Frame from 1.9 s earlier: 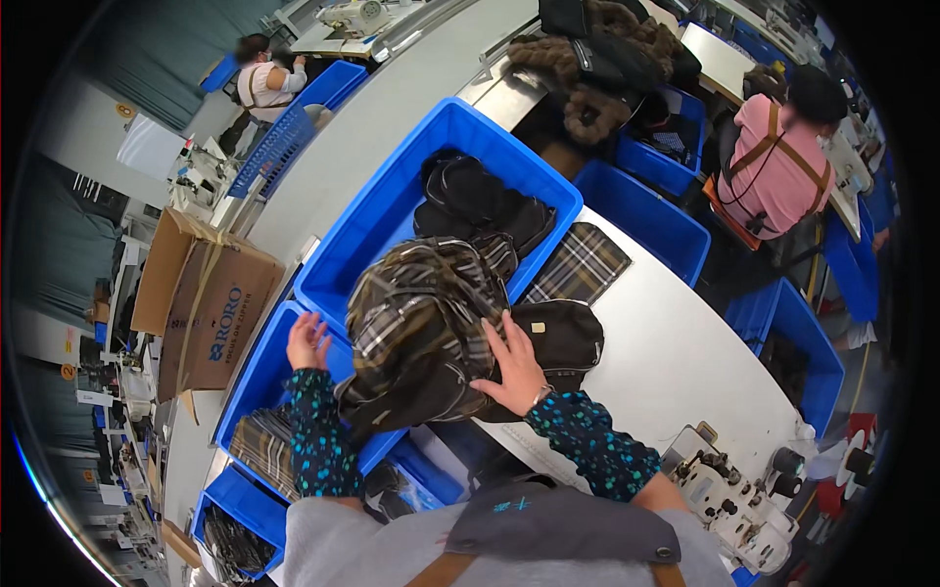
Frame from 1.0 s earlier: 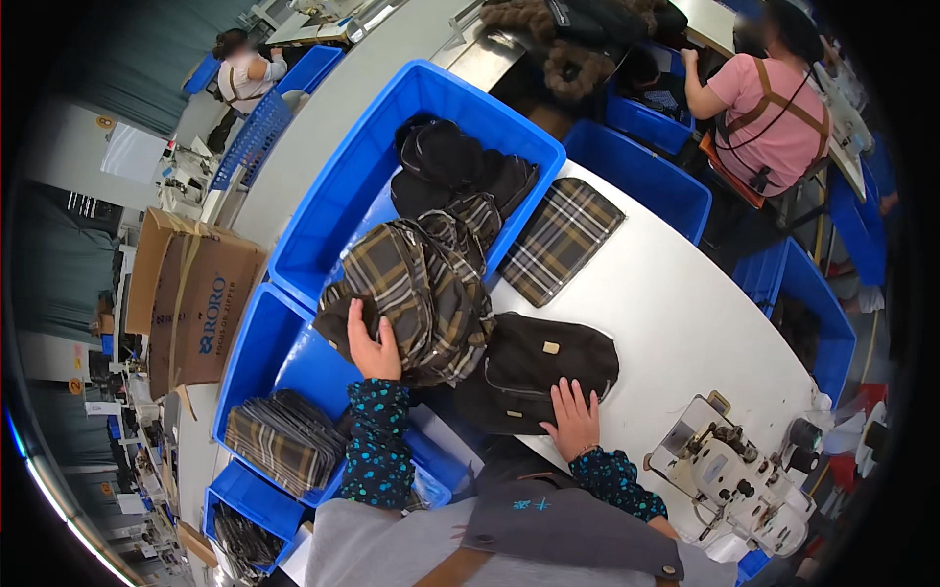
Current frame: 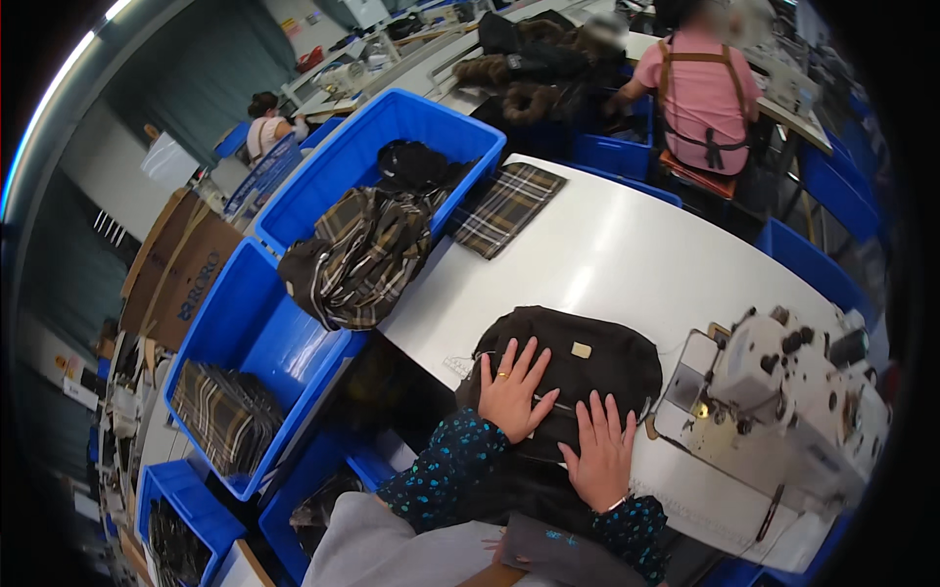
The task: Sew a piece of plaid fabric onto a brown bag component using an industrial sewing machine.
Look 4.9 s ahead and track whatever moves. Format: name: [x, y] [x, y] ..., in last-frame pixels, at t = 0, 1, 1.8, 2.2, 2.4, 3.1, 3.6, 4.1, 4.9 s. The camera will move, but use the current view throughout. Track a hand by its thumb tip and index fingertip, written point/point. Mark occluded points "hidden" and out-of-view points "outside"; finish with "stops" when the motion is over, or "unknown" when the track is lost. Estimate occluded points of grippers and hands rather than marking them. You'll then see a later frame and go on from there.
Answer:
stack of brown zippered bag components: [566, 376] [564, 366] [570, 383] [559, 395] [556, 398] [420, 261] [367, 248] [364, 258] [364, 258]
left hand: [554, 393]/[546, 350] [546, 372]/[536, 335] [546, 453]/[571, 390] [509, 432]/[550, 412] [504, 428]/[550, 415] [381, 256]/[399, 238] [388, 279]/[359, 232] [620, 297]/[597, 299] [595, 273]/[583, 298]
right hand: [564, 448]/[583, 405] [693, 503]/[712, 477] [695, 513]/[721, 480] [620, 482]/[638, 455] [614, 455]/[615, 424] [614, 453]/[644, 422] [614, 450]/[627, 434] [497, 430]/[506, 403] [489, 521]/[483, 495]

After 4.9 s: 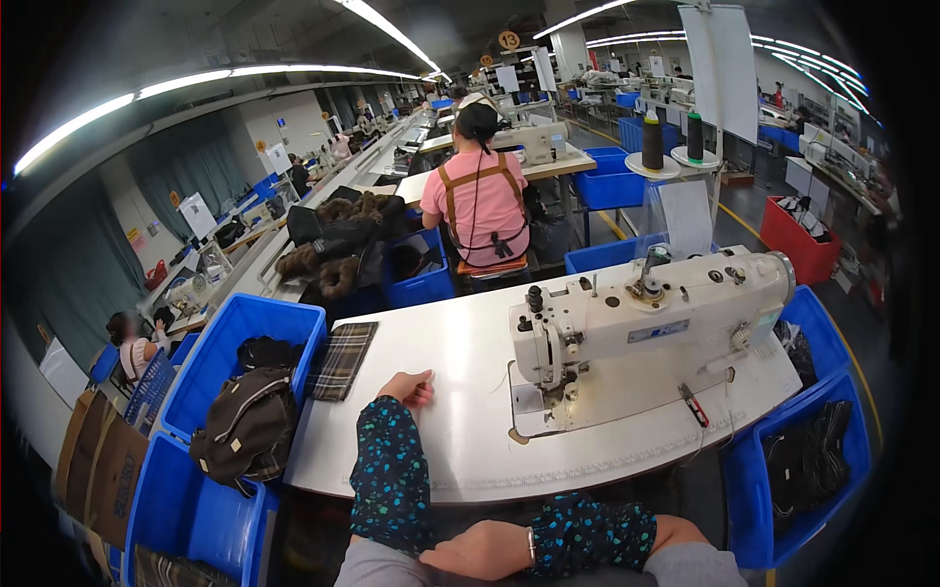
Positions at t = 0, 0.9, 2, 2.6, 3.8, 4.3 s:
plaid fabric piece: [341, 361] [341, 361] [341, 361] [341, 361] [344, 356] [462, 457]
left hand: [432, 373]/[431, 395] [626, 448]/[613, 445] [627, 564]/[605, 558] [617, 549]/[608, 549] [332, 374]/[326, 384] [501, 445]/[476, 419]

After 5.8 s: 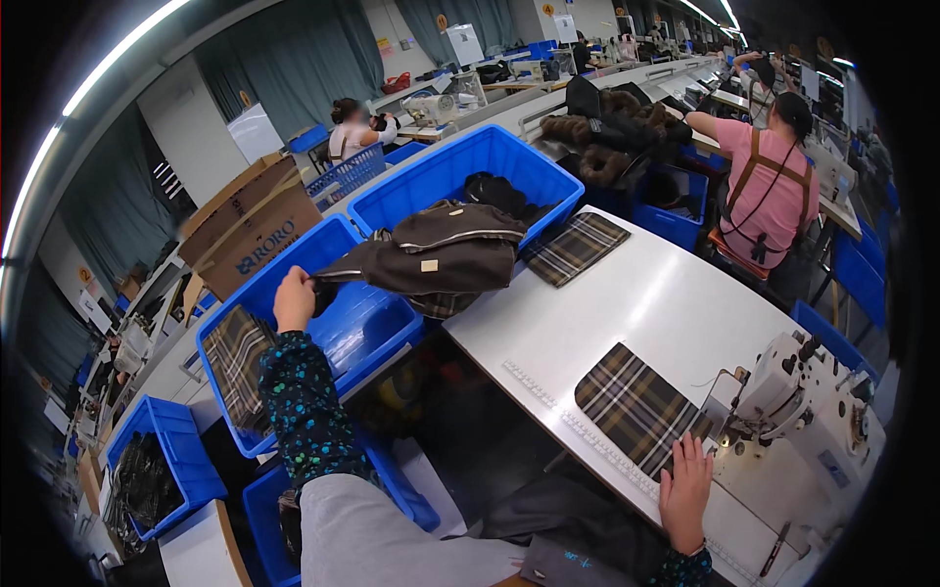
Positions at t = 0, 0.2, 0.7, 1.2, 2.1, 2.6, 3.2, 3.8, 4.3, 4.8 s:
plaid fabric piece: [642, 409] [642, 412] [630, 403] [630, 403] [630, 403] [630, 403] [652, 399] [652, 418] [639, 455] [621, 495]
single brown zippered bag component: [341, 273] [291, 263] [606, 441] [604, 504] [612, 513] [622, 505] [621, 430] [636, 407] [637, 417] [634, 420]
left hand: [309, 279]/[304, 280] [246, 242]/[241, 246] [536, 492]/[552, 484] [591, 484]/[611, 476] [620, 480]/[641, 470] [602, 488]/[641, 441] [568, 389]/[562, 366] [651, 423]/[664, 409] [671, 423]/[685, 404] [679, 435]/[678, 418]
right hand: [664, 477]/[677, 446] [663, 479]/[676, 447] [654, 449]/[648, 432] [622, 501]/[639, 486] [634, 497]/[647, 483] [646, 512]/[661, 501] [664, 495]/[678, 466] [638, 482]/[653, 466] [644, 483]/[654, 468] [655, 496]/[658, 478]

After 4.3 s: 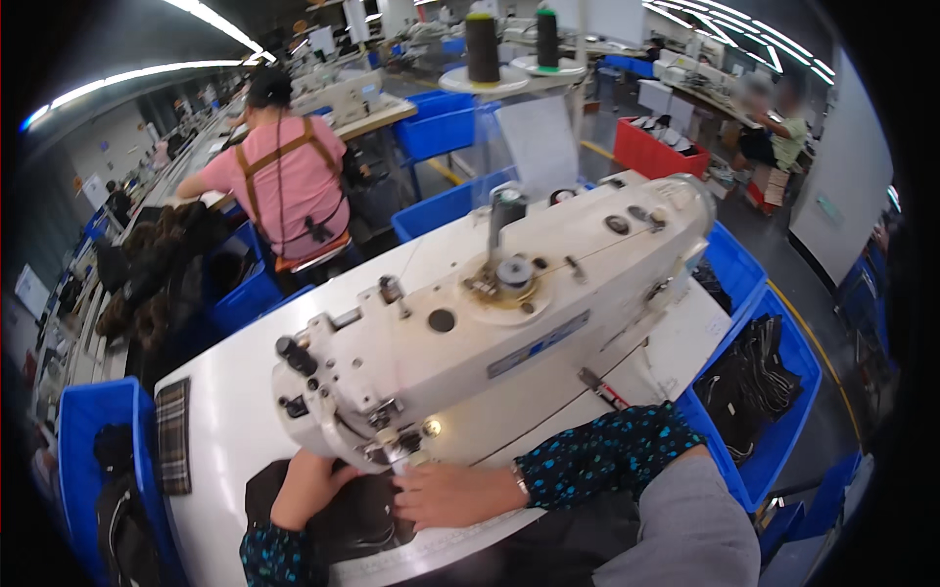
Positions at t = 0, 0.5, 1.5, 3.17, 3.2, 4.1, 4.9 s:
plaid fabric piece: [400, 496] [434, 532] [420, 543] [405, 531] [405, 531] [318, 542] [313, 521]
single brown zippered bag component: [335, 511] [337, 514] [336, 510] [326, 486] [325, 486] [325, 479] [319, 473]
left hand: [366, 474]/[356, 447] [383, 473]/[365, 464] [382, 455]/[374, 449] [382, 434]/[380, 415] [382, 434]/[380, 415] [403, 506]/[408, 477] [406, 490]/[411, 465]
right hand: [417, 530]/[406, 512] [438, 525]/[420, 513] [438, 502]/[423, 491] [442, 487]/[422, 472] [441, 488]/[421, 473] [453, 516]/[436, 499] [447, 502]/[432, 487]

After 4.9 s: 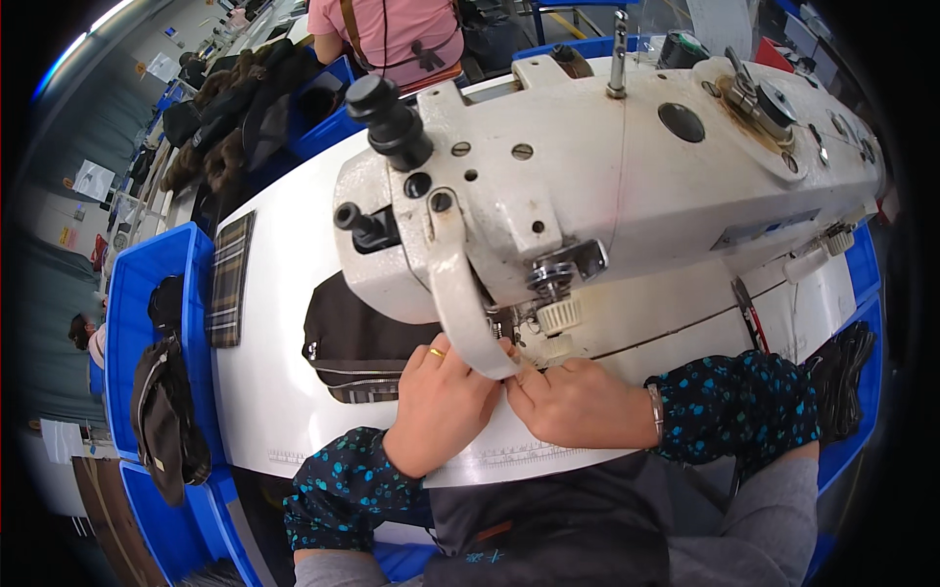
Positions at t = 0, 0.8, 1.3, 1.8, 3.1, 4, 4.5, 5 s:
plaid fabric piece: [370, 390] [374, 382] [357, 378] [365, 377] hidden [494, 446] [508, 447] [522, 438]
single brown zippered bag component: [389, 338] [384, 324] [373, 323] [378, 326] [379, 359] [430, 393] [439, 391] [441, 389]
left hand: [492, 375]/[508, 344] [494, 361]/[509, 329] [468, 351]/[461, 343] [482, 367]/[504, 334] [487, 349]/[494, 320] [492, 346]/[494, 326] [493, 376]/[472, 361] [504, 381]/[483, 381]
right hand: [536, 399]/[525, 376] [536, 391]/[524, 367] [537, 384]/[515, 356] [531, 393]/[506, 367] [528, 368]/[521, 357] [532, 372]/[527, 364] [532, 347]/[511, 330] [546, 337]/[517, 309]

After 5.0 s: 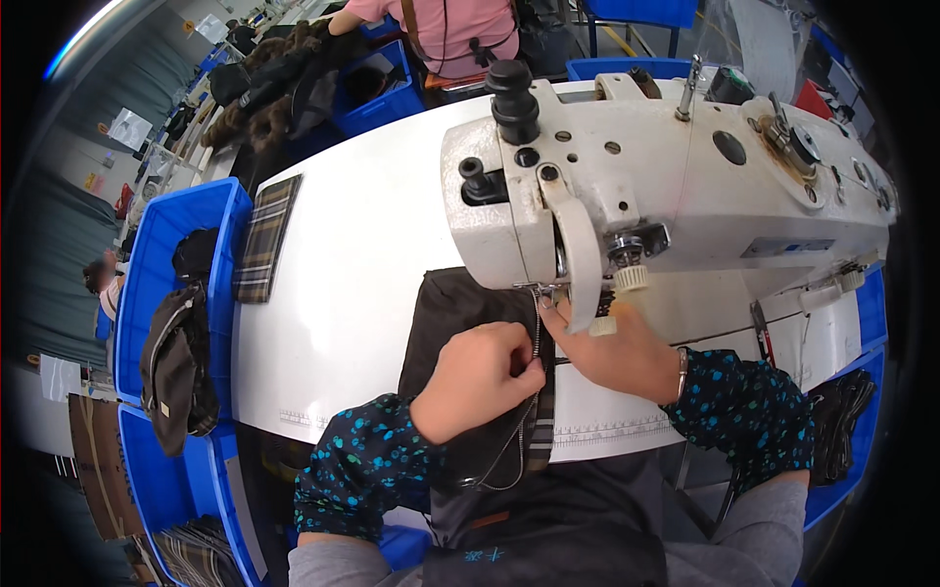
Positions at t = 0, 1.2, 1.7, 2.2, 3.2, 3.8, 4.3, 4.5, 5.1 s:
single brown zippered bag component: [470, 367] [474, 352] [475, 351] [464, 338] [482, 344] [459, 308] [472, 309] [473, 309] [465, 319]
left hand: [533, 366]/[513, 364] [513, 399]/[542, 372] [521, 403]/[549, 375] [521, 345]/[541, 322] [464, 293]/[467, 279] [516, 360]/[539, 329] [502, 354]/[526, 347] [497, 362]/[521, 351] [515, 393]/[545, 369]
right hand: [575, 332]/[552, 302] [550, 455]/[557, 441] [552, 462]/[553, 440] [550, 401]/[555, 385] [546, 386]/[556, 383] [557, 374]/[552, 368] [562, 352]/[556, 343] [560, 359]/[559, 352] [568, 414]/[554, 390]

